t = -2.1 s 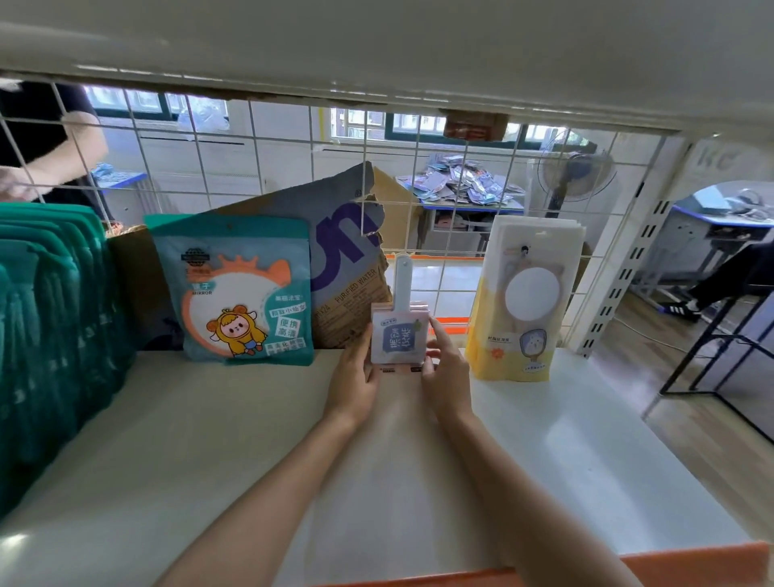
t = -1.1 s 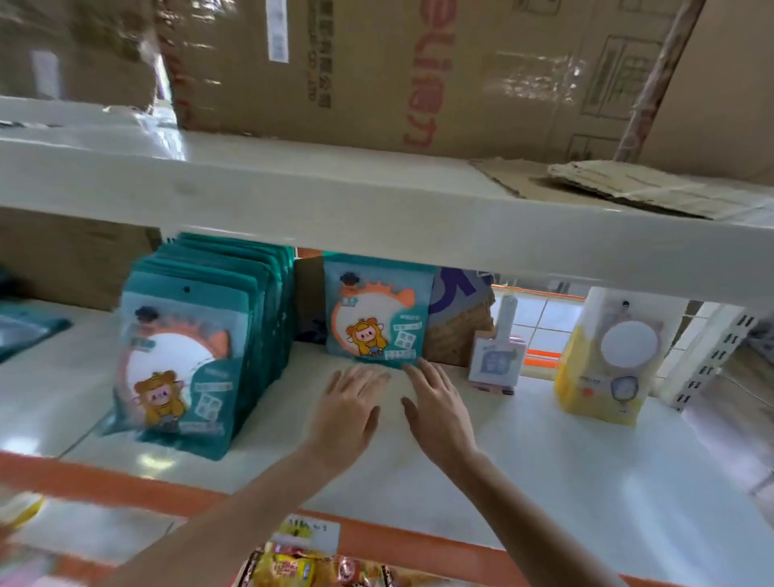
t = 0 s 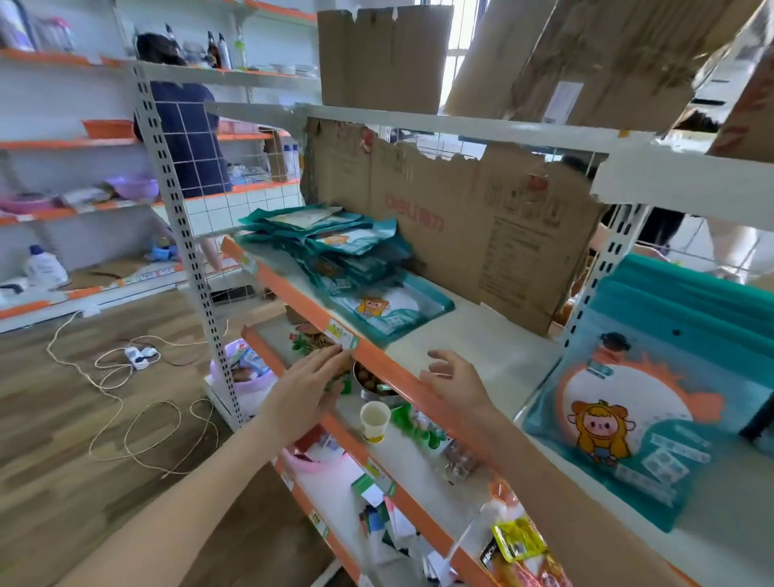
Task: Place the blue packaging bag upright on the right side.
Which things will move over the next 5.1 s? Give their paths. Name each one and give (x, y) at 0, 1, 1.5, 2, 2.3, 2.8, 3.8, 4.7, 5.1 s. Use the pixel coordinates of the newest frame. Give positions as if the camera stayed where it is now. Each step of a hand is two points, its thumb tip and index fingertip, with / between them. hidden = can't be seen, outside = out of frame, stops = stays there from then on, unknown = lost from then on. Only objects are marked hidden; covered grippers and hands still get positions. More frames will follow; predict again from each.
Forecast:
teal bag with blue-rimmed mirror: (389, 306) (397, 322) (401, 319) (426, 311) (459, 339) (561, 371) outside outside outside
left hand: (338, 389)/(350, 350) (376, 311)/(394, 307) (367, 312)/(388, 303) (360, 294)/(362, 261) (396, 311)/(408, 295) (492, 345)/(506, 323) outside outside outside
right hand: (415, 371)/(426, 354) (416, 304)/(412, 315) (387, 314)/(400, 302) (422, 312)/(430, 293) (458, 338)/(471, 317) (577, 396)/(598, 371) outside outside outside

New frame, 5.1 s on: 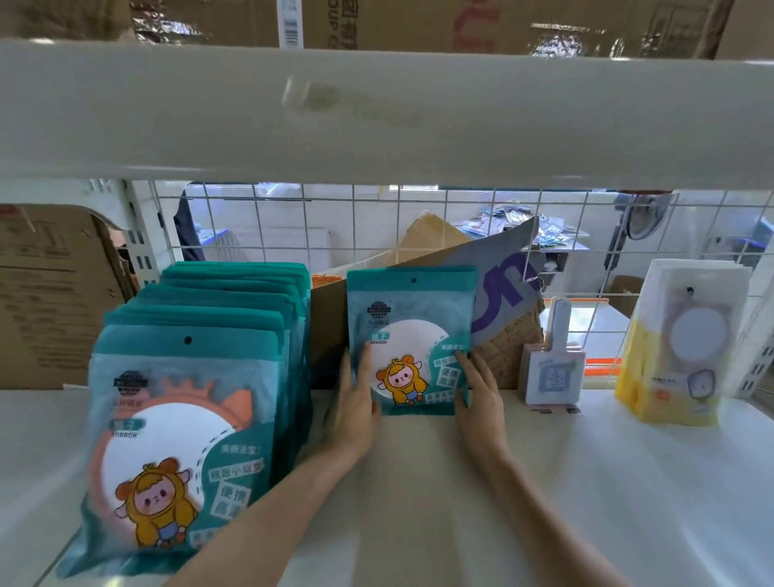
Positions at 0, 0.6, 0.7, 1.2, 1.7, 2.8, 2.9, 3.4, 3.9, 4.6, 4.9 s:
left hand: (377, 390)/(365, 334) (385, 443)/(393, 390) (363, 445)/(376, 405) outside/(30, 472) outside outside outside outside outside outside outside
right hand: (454, 390)/(458, 349) (445, 416)/(440, 369) (434, 415)/(429, 366) (122, 513)/(135, 455) outside outside outside outside outside outside outside

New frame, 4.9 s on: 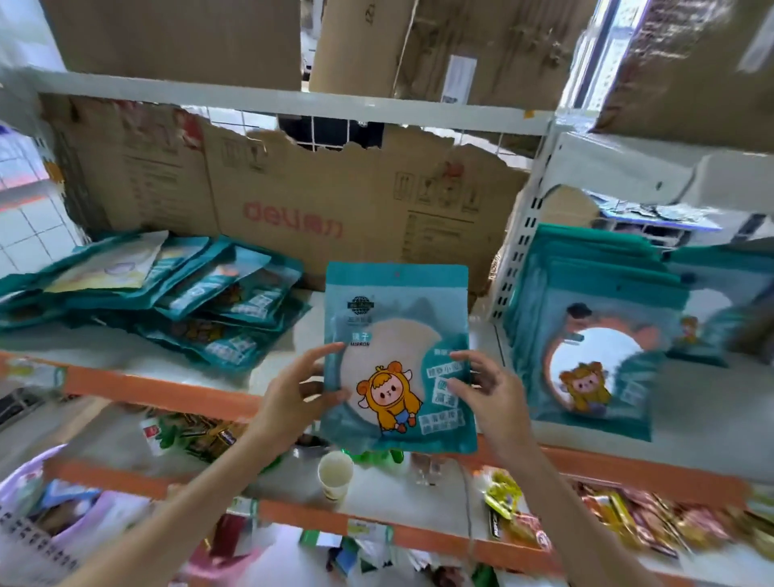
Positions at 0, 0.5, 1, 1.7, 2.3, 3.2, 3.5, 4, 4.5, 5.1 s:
teal bag with blue-rimmed mirror: (397, 357) (544, 375) outside outside (769, 340) (719, 314) (716, 312) (710, 310) stops
left hand: (344, 398)/(344, 350) (479, 407)/(482, 355) (695, 447)/(733, 409) (741, 430)/(759, 387) (719, 377)/(733, 330) (664, 346)/(667, 306) (658, 346)/(666, 306) (647, 358)/(680, 326) (656, 357)/(676, 328) (759, 367)/(742, 344)
right hand: (447, 383)/(449, 359) (595, 411)/(602, 389) outside outside outside (736, 354)/(752, 320) (730, 351)/(749, 319) (716, 379)/(729, 336) (711, 373)/(718, 336) (763, 372)/(758, 341)

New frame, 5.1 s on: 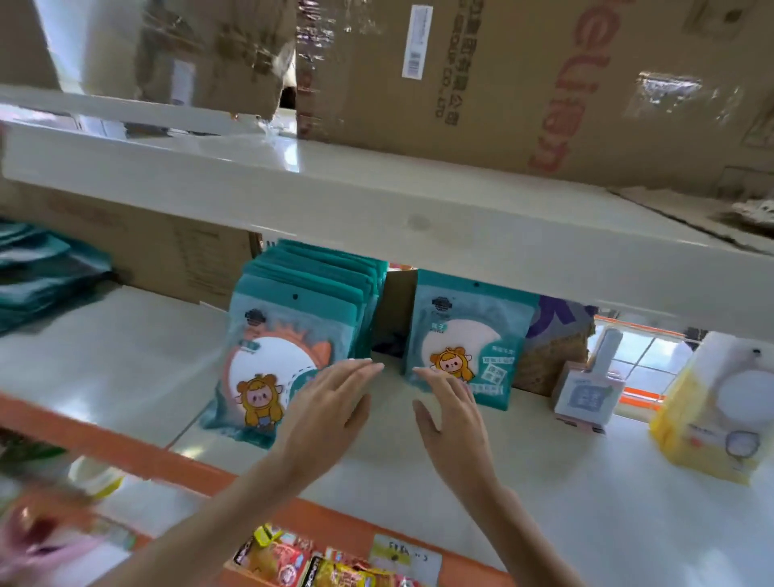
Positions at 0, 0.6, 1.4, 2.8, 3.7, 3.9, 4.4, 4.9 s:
teal bag with orange-rimmed mirror: hidden outside outside outside outside outside outside (230, 429)
left hand: (369, 392)/(378, 366) outside outside outside outside outside outside (176, 459)/(161, 418)
right hand: (416, 403)/(414, 367) (34, 428)/(32, 384) outside outside/(2, 266) outside outside (48, 417)/(38, 387) (323, 485)/(318, 453)

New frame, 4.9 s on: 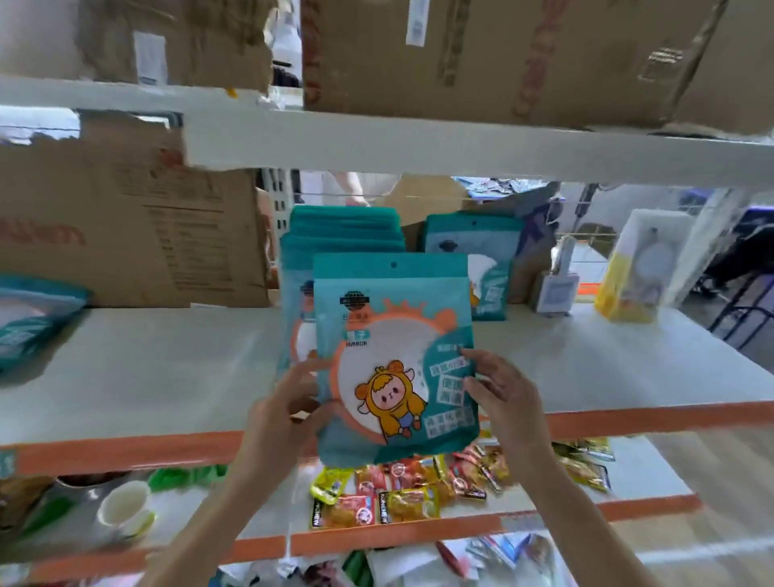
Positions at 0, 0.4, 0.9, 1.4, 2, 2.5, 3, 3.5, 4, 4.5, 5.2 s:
teal bag with orange-rimmed mirror: (394, 358) (482, 336) (488, 311) (478, 291) (468, 274) stops
left hand: (336, 407)/(337, 367) (434, 386)/(430, 340) (458, 359)/(449, 312) (449, 327)/(446, 290) (446, 311)/(439, 276) (447, 306)/(439, 269) (446, 327)/(438, 287) (423, 355)/(419, 331) (123, 499)/(107, 451) outside outside
right hand: (464, 382)/(460, 357) (545, 375)/(545, 340) (542, 344)/(543, 315) (519, 317)/(518, 297) (503, 299)/(504, 283) (503, 298)/(503, 280) (506, 311)/(504, 290) (456, 359)/(449, 320) (235, 447)/(213, 403) (19, 453)/(18, 410) (51, 331)/(63, 319)

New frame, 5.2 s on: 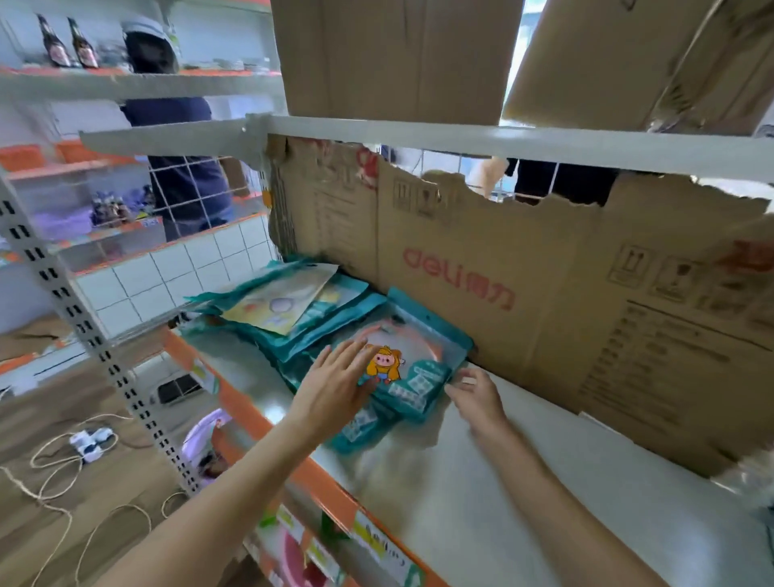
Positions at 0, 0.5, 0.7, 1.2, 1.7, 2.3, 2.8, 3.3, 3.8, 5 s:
teal bag with orange-rimmed mirror: (402, 353) (404, 353) (402, 353) (432, 359) (501, 472) outside hidden hidden hidden outside
left hand: (377, 379)/(370, 357) (385, 372)/(382, 356) (383, 375)/(383, 355) (370, 372)/(365, 333) (414, 493)/(432, 439) outside outside unknown
right hand: (445, 389)/(453, 376) (432, 381)/(440, 361) (421, 381)/(430, 363) (463, 388)/(472, 364) (568, 527)/(583, 499) outside unknown

